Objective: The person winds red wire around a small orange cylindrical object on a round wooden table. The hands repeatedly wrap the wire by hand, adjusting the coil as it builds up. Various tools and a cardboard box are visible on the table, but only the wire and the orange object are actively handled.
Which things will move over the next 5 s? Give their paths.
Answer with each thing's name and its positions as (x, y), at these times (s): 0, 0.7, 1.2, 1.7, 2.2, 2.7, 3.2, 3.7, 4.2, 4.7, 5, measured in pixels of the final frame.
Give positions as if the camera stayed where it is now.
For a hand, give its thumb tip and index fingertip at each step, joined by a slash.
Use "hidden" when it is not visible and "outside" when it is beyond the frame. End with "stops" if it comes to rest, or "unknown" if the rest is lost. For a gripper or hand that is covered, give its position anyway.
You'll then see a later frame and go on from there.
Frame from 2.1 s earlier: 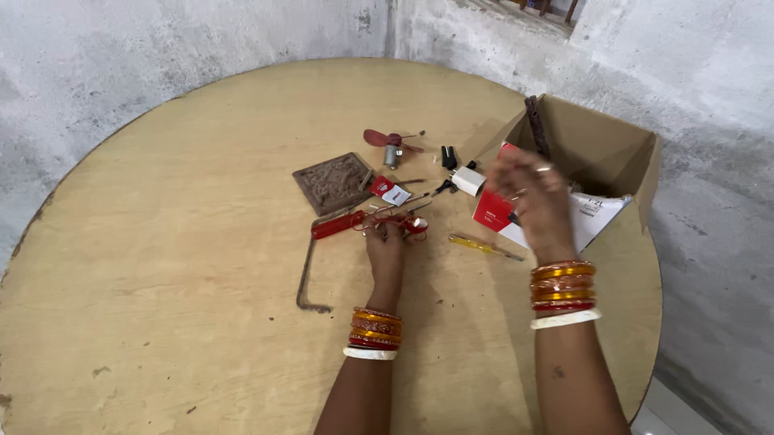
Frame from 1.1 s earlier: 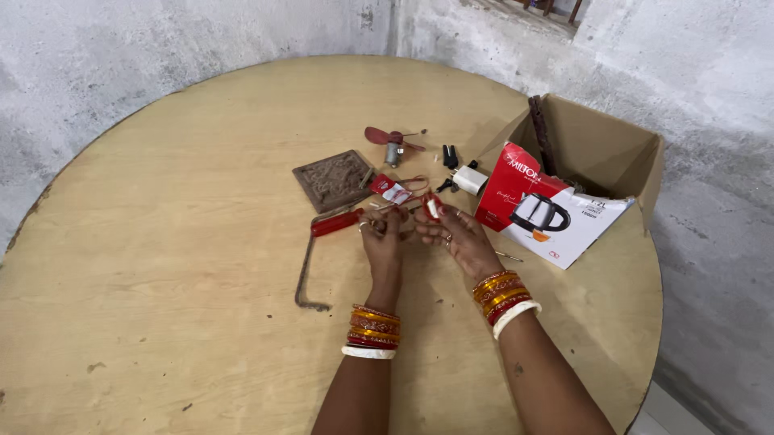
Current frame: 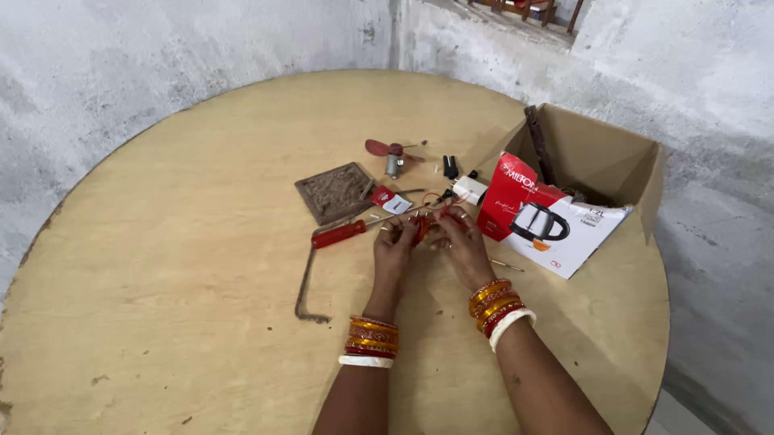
small orange and white plug: (422, 226) (426, 229) (413, 242) (402, 236) (426, 222) (437, 230) (416, 217) (428, 220) (427, 214) (412, 210) (431, 217)
thin red wire: (429, 211) (445, 212) (452, 223) (434, 239) (440, 249) (450, 240) (439, 242) (441, 249) (439, 258) (425, 261) (433, 264)
left hand: (410, 220)/(412, 217) (415, 219)/(421, 216) (409, 224)/(420, 235) (390, 212)/(405, 223) (411, 216)/(414, 217) (423, 223)/(438, 215) (420, 225)/(413, 209) (417, 226)/(419, 218) (405, 218)/(410, 216) (401, 215)/(403, 217) (419, 221)/(418, 217)
right hand: (443, 218)/(435, 214) (462, 208)/(461, 206) (483, 202)/(484, 188) (452, 210)/(450, 201) (438, 220)/(430, 215) (465, 207)/(458, 209) (443, 218)/(442, 209) (440, 218)/(435, 207) (442, 217)/(439, 206) (432, 220)/(420, 235) (433, 222)/(427, 214)

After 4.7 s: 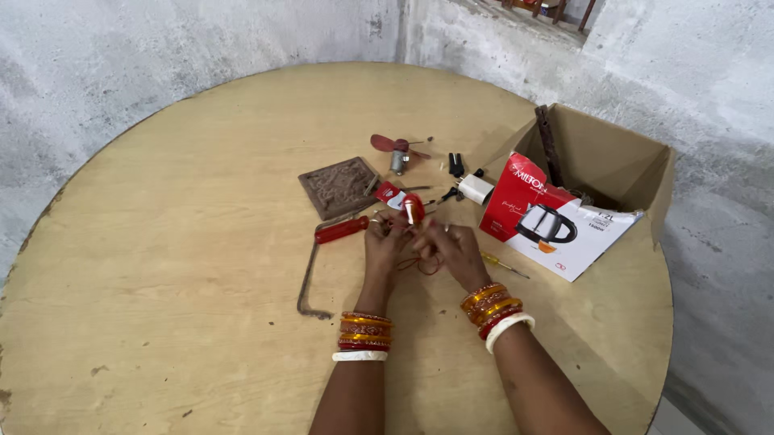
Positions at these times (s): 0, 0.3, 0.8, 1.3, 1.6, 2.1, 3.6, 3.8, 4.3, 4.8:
small orange and white plug: (412, 210) (432, 218) (466, 201) (433, 214) (417, 211) (408, 225) (404, 217) (380, 216) (370, 218) (392, 214)
thin red wire: (424, 262) (433, 265) (462, 244) (443, 261) (439, 261) (450, 257) (442, 271) (458, 260) (473, 243) (408, 273)
left hand: (401, 216)/(403, 217) (419, 221)/(418, 217) (441, 249)/(451, 243) (421, 226)/(424, 219) (400, 210)/(414, 217) (417, 229)/(412, 210) (394, 209)/(400, 213) (366, 208)/(384, 206) (358, 208)/(372, 201) (380, 206)/(393, 206)
right hand: (432, 221)/(420, 236) (434, 224)/(428, 215) (477, 200)/(458, 198) (438, 217)/(427, 206) (429, 231)/(425, 213) (443, 222)/(440, 209) (415, 245)/(409, 236) (446, 226)/(435, 227) (499, 194)/(483, 201) (477, 201)/(469, 211)

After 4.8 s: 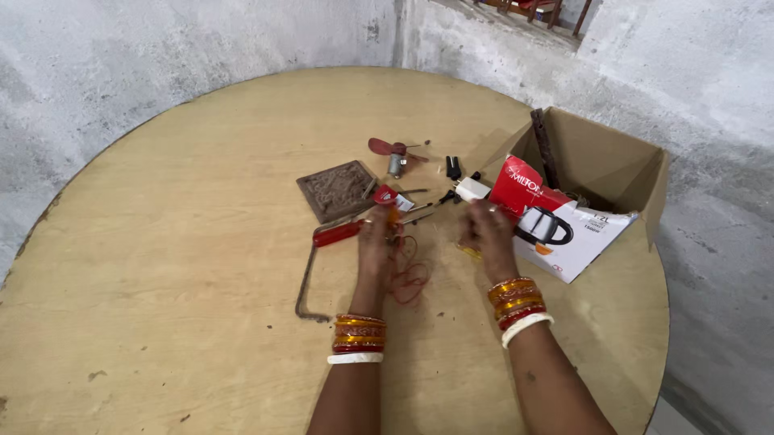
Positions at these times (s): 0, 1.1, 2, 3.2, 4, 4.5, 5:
small orange and white plug: (392, 217) (413, 233) (389, 236) (403, 223) (393, 238) (405, 240) (410, 228)
thin red wire: (408, 275) (431, 280) (426, 275) (428, 289) (430, 287) (434, 296) (432, 299)
left hand: (380, 209)/(392, 209) (418, 226)/(422, 220) (381, 214)/(395, 217) (414, 219)/(416, 219) (389, 215)/(399, 216) (400, 216)/(410, 227) (416, 224)/(426, 221)
right hand: (475, 204)/(468, 214) (490, 204)/(481, 200) (507, 205)/(496, 221) (466, 210)/(460, 208) (496, 199)/(489, 200) (420, 237)/(419, 210) (449, 214)/(442, 212)

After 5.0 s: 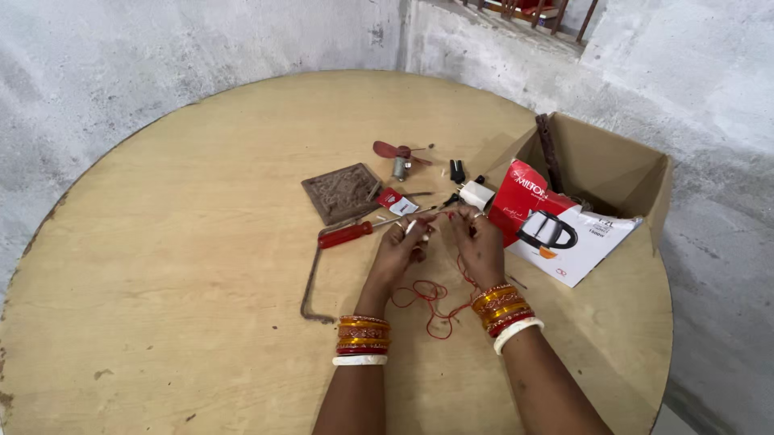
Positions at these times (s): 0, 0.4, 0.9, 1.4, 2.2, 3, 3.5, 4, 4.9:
small orange and white plug: (415, 230) (399, 225) (407, 229) (388, 215) (408, 222) (413, 228) (412, 229) (437, 225) (399, 221)
left hand: (421, 225)/(430, 223) (407, 221)/(404, 210) (397, 217)/(400, 211) (392, 216)/(387, 207) (413, 225)/(405, 212) (425, 229)/(410, 217) (422, 233)/(406, 210) (429, 232)/(432, 215) (391, 222)/(398, 210)
right hand: (453, 216)/(447, 213) (468, 209)/(463, 207) (493, 206)/(487, 203) (496, 206)/(490, 205) (424, 231)/(420, 220) (435, 227)/(431, 231) (426, 233)/(425, 235) (462, 216)/(456, 214) (501, 195)/(496, 196)

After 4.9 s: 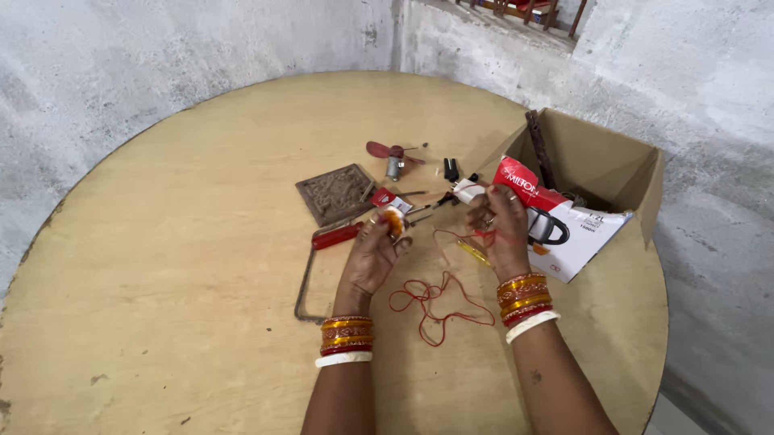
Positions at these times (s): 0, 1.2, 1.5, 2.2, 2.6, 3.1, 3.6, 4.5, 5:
small orange and white plug: (392, 222) (435, 213) (456, 196) (445, 207) (430, 234) (437, 221) (425, 231) (434, 223) (445, 206)
left hand: (384, 224)/(391, 211) (414, 220)/(419, 217) (424, 232)/(435, 238) (420, 230)/(429, 236) (414, 225)/(415, 233) (419, 228)/(422, 237) (391, 218)/(400, 223) (415, 225)/(421, 229) (438, 240)/(441, 255)
right hand: (494, 193)/(489, 194) (441, 219)/(439, 209) (463, 201)/(459, 193) (459, 206)/(448, 203) (437, 232)/(427, 224) (444, 223)/(438, 208) (431, 232)/(425, 218) (438, 223)/(431, 212) (461, 207)/(449, 194)

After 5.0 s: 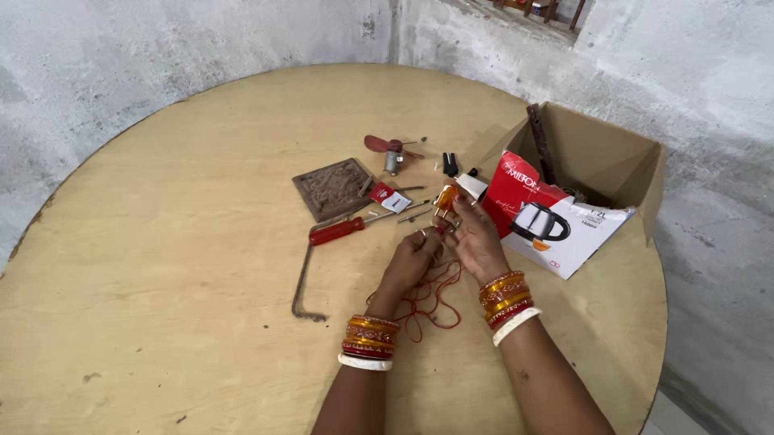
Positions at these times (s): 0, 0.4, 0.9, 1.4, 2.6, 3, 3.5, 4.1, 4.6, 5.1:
small orange and white plug: (446, 199) (436, 226) (436, 222) (458, 199) (439, 219) (443, 206) (435, 226) (426, 241) (422, 244) (443, 219)
thin red wire: (429, 298) (424, 297) (421, 293) (428, 302) (437, 278) (431, 278) (420, 270) (415, 277) (400, 283) (405, 271)
left hand: (438, 233)/(441, 249) (420, 224)/(424, 230) (418, 221)/(422, 226) (445, 236)/(444, 245) (432, 231)/(429, 233) (436, 233)/(435, 242) (420, 227)/(421, 236) (415, 234)/(411, 237) (407, 227)/(404, 239) (413, 224)/(411, 238)
right hand: (462, 200)/(450, 187) (444, 222)/(429, 211) (442, 224)/(437, 212) (469, 200)/(460, 192) (442, 220)/(440, 208) (454, 205)/(447, 200) (446, 217)/(432, 209) (430, 237)/(418, 229) (429, 245)/(416, 231) (448, 221)/(448, 212)

